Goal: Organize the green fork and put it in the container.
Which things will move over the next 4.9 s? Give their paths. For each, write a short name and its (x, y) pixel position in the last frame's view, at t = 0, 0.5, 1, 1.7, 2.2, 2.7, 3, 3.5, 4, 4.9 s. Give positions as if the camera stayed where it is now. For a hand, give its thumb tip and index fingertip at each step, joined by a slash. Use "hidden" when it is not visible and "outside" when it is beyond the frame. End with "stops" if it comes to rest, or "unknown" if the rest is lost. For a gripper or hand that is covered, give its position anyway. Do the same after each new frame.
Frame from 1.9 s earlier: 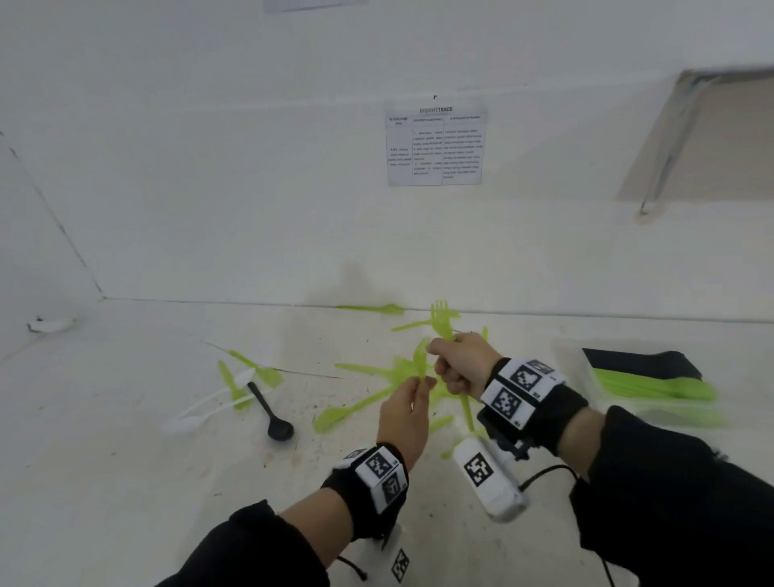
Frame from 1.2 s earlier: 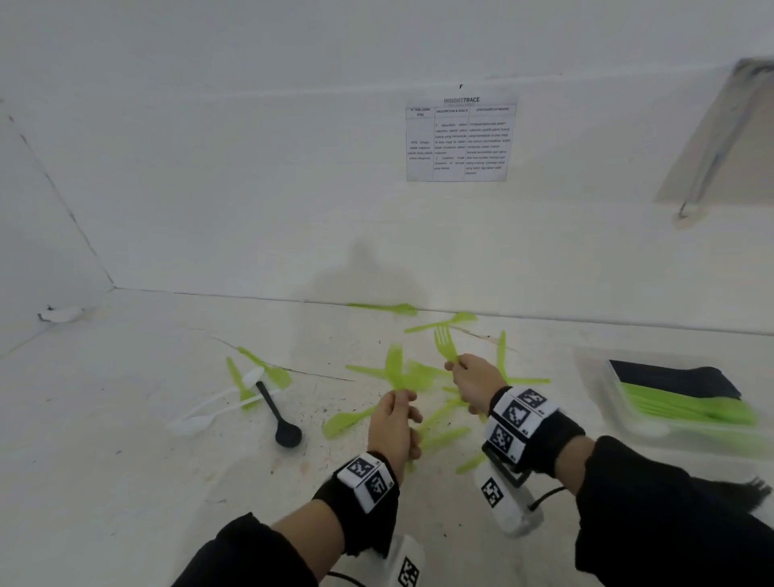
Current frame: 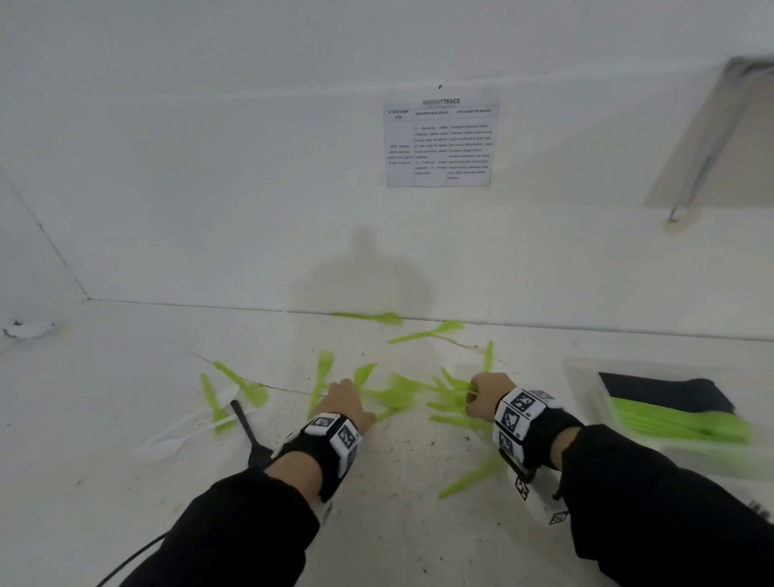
bunch of green plastic forks: (360, 378) (375, 408) (345, 392) (359, 403) (357, 419) (349, 406) (354, 414) (338, 412) (328, 425) (329, 408)
bunch of green plastic forks: (460, 389) (432, 364) (424, 358) (408, 389) (393, 417) (379, 410) (369, 417) (365, 405) (359, 408) (417, 377)
left hand: (372, 411)/(350, 392) (390, 422)/(372, 432) (347, 397)/(359, 428) (353, 398)/(378, 401) (350, 408)/(379, 409) (351, 404)/(375, 406) (342, 409)/(374, 404) (331, 405)/(364, 403) (326, 416)/(341, 412) (337, 407)/(351, 412)
right hand: (470, 402)/(479, 402) (423, 387)/(427, 382) (406, 376)/(420, 380) (391, 395)/(398, 412) (383, 428)/(387, 423) (364, 413)/(365, 427) (362, 425)/(364, 410) (359, 409)/(354, 416) (358, 414)/(354, 427) (422, 379)/(433, 375)

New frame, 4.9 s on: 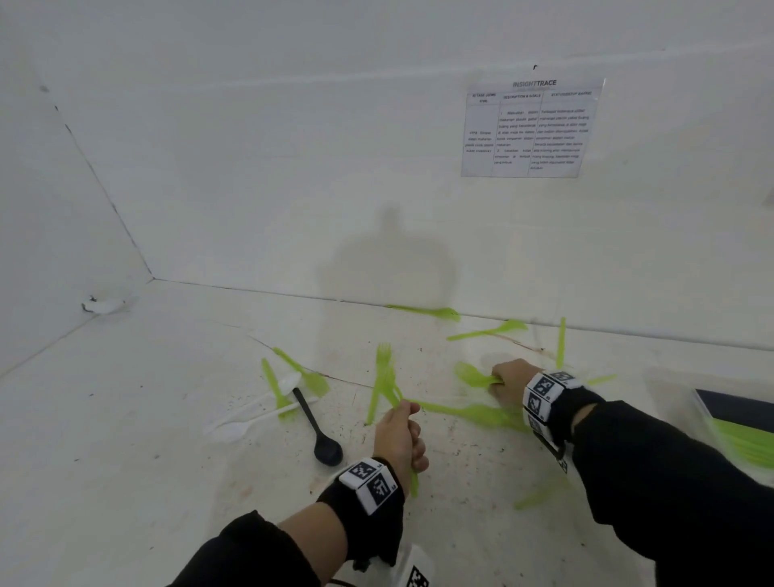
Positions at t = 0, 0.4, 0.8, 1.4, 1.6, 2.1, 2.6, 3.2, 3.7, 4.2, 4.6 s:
bunch of green plastic forks: (397, 405) (430, 409) (443, 408) (443, 410) (446, 411) (461, 405) (577, 461) (490, 416) (430, 405) (435, 410) (412, 424)
bunch of green plastic forks: (481, 379) (555, 350) (584, 345) (535, 368) (541, 350) (546, 353) (620, 359) (579, 377) (542, 395) (490, 386) (465, 400)
green plastic fork: (561, 345) (561, 345) (561, 345) (561, 345) (554, 378) hidden hidden hidden hidden hidden hidden
green plastic fork: (541, 496) (541, 496) (541, 496) (541, 496) (541, 496) (541, 496) (586, 464) hidden hidden hidden hidden
green plastic fork: (593, 382) (593, 382) (593, 382) (538, 366) hidden hidden hidden hidden hidden hidden hidden
left hand: (405, 406)/(420, 412) (438, 414)/(452, 422) (450, 414)/(462, 422) (451, 417)/(465, 424) (453, 417)/(468, 427) (476, 413)/(482, 426) (572, 487)/(549, 475) (489, 432)/(492, 440) (434, 404)/(450, 411) (433, 405)/(452, 411) (419, 418)/(442, 424)
right hand: (489, 381)/(498, 377) (542, 340)/(540, 345) (578, 359)/(588, 375) (542, 369)/(550, 374) (551, 363)/(549, 347) (549, 366)/(558, 360) (608, 373)/(620, 380) (567, 395)/(580, 409) (533, 407)/(558, 405) (467, 374)/(472, 381) (433, 405)/(445, 415)

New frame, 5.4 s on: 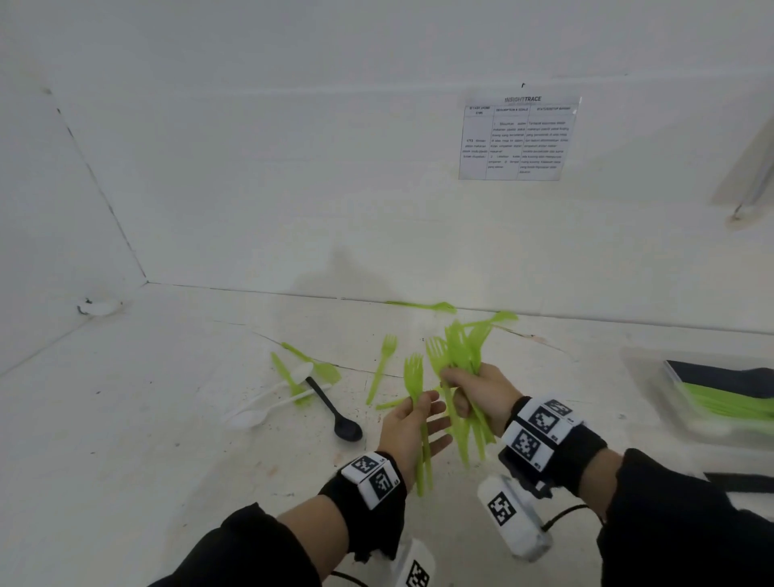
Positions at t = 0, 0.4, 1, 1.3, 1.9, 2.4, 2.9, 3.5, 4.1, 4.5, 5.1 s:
bunch of green plastic forks: (463, 381) (446, 391) (437, 400) (435, 398) (450, 395) (441, 395) (435, 395) (439, 390) (440, 395) (442, 397) (437, 401)
left hand: (429, 394)/(446, 398) (422, 394)/(443, 395) (406, 401)/(431, 401) (407, 401)/(428, 398) (416, 397)/(430, 396) (409, 396)/(440, 398) (412, 396)/(433, 391) (412, 395)/(438, 391) (411, 388)/(428, 384) (413, 393)/(433, 391) (409, 395)/(418, 397)
right hand: (440, 373)/(444, 390) (417, 389)/(424, 404) (410, 389)/(415, 408) (402, 398)/(410, 404) (423, 396)/(426, 404) (412, 410)/(417, 410) (414, 403)/(418, 407) (413, 397)/(419, 402) (412, 396)/(419, 400) (425, 402)/(419, 402) (428, 399)/(425, 404)

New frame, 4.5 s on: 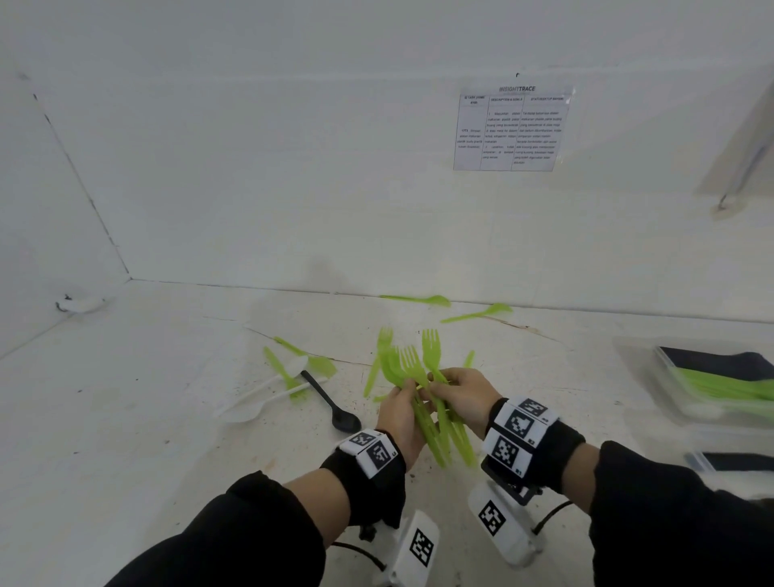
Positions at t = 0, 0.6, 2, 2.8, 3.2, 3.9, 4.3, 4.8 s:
bunch of green plastic forks: (443, 385) (437, 389) (433, 399) (430, 401) (431, 397) hidden hidden hidden
left hand: (412, 382)/(432, 380) (408, 384)/(417, 387) (406, 385)/(433, 392) (405, 387)/(425, 386) (410, 385)/(424, 382) (419, 388)/(437, 391) (417, 388)/(432, 382) (421, 387)/(436, 384)
right hand: (425, 390)/(419, 390) (428, 388)/(425, 392) (411, 400)/(442, 405) (414, 402)/(440, 412) (416, 397)/(426, 412) (418, 377)/(418, 367) (421, 385)/(414, 380) (419, 375)/(413, 372)

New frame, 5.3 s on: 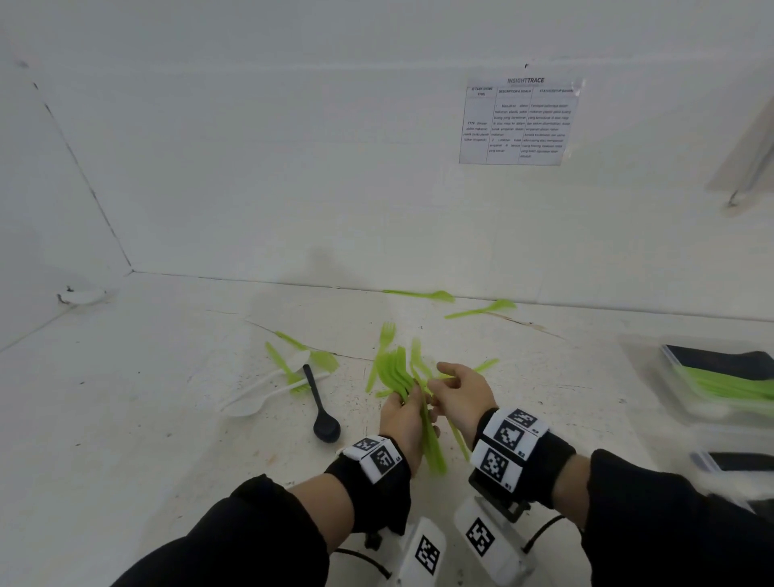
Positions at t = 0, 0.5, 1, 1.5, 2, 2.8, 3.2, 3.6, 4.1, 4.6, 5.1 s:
bunch of green plastic forks: (418, 407) (425, 409) (427, 412) (423, 410) (408, 401) (382, 392) (373, 391) (361, 391) (336, 373) (267, 383) (259, 394)
green plastic fork: (380, 356) (380, 356) (380, 356) (380, 356) (380, 356) (380, 356) (380, 356) (380, 356) (378, 360) (329, 322) hidden
green plastic fork: (307, 350) (307, 350) (307, 350) (307, 350) (307, 350) (307, 350) (307, 350) (307, 350) (307, 350) (307, 350) (317, 336)
green plastic fork: (388, 393) (388, 393) (388, 393) hidden hidden (420, 389) (422, 345) (434, 322) hidden hidden hidden
left hand: (416, 385)/(426, 390) (419, 391)/(433, 387) (415, 394)/(435, 388) (410, 387)/(428, 380) (402, 377)/(417, 374) (373, 370)/(388, 367) (365, 368)/(378, 367) (358, 370)/(364, 368) (337, 353)/(346, 356) (268, 362)/(274, 366) (258, 372)/(264, 374)
right hand: (432, 379)/(433, 366) (419, 388)/(422, 376) (424, 390)/(422, 379) (416, 396)/(424, 393) (409, 383)/(397, 378) (453, 393)/(433, 380) (442, 338)/(432, 335) (427, 294)/(429, 297) (369, 342)/(374, 333) (331, 336)/(338, 328) (323, 353)/(332, 339)

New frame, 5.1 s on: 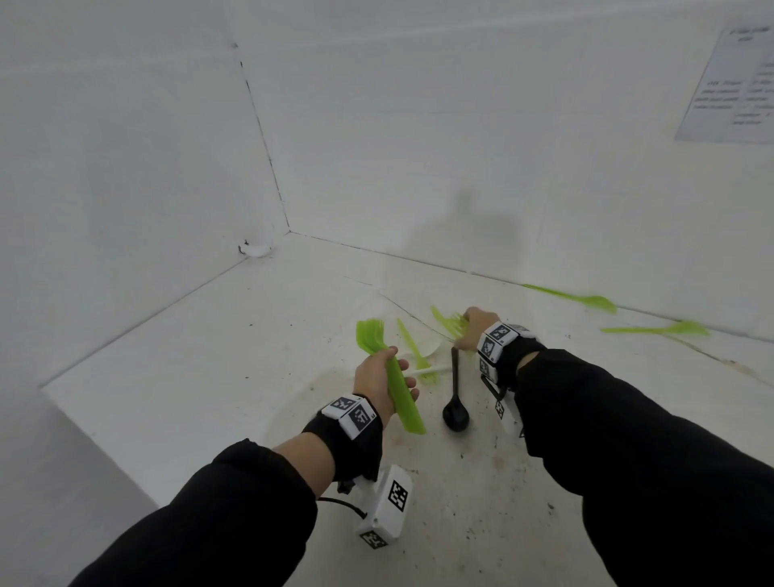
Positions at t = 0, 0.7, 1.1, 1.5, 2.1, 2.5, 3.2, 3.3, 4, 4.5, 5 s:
bunch of green plastic forks: (394, 375) (418, 377) (434, 378) (435, 385) (433, 371) (449, 383) (466, 419) (460, 419) (436, 410) (428, 401) (426, 394)
green plastic fork: (414, 349) (446, 336) (428, 314) hidden hidden hidden hidden hidden hidden hidden hidden
left hand: (396, 354)/(402, 357) (419, 348)/(434, 364) (437, 349)/(446, 361) (445, 362)/(445, 369) (429, 351)/(438, 349) (447, 360)/(459, 369) (470, 395)/(476, 396) (466, 396)/(470, 396) (435, 390)/(440, 391) (425, 388)/(437, 376) (408, 378)/(431, 368)
right hand: (455, 344)/(465, 330) (457, 337)/(443, 326) (436, 322)/(429, 307) (425, 343)/(446, 338) (448, 357)/(451, 353) (456, 396)/(461, 383) (479, 423)/(482, 442) (467, 422)/(470, 448) (471, 377)/(464, 362) (422, 383)/(429, 368) (422, 373)/(425, 365)

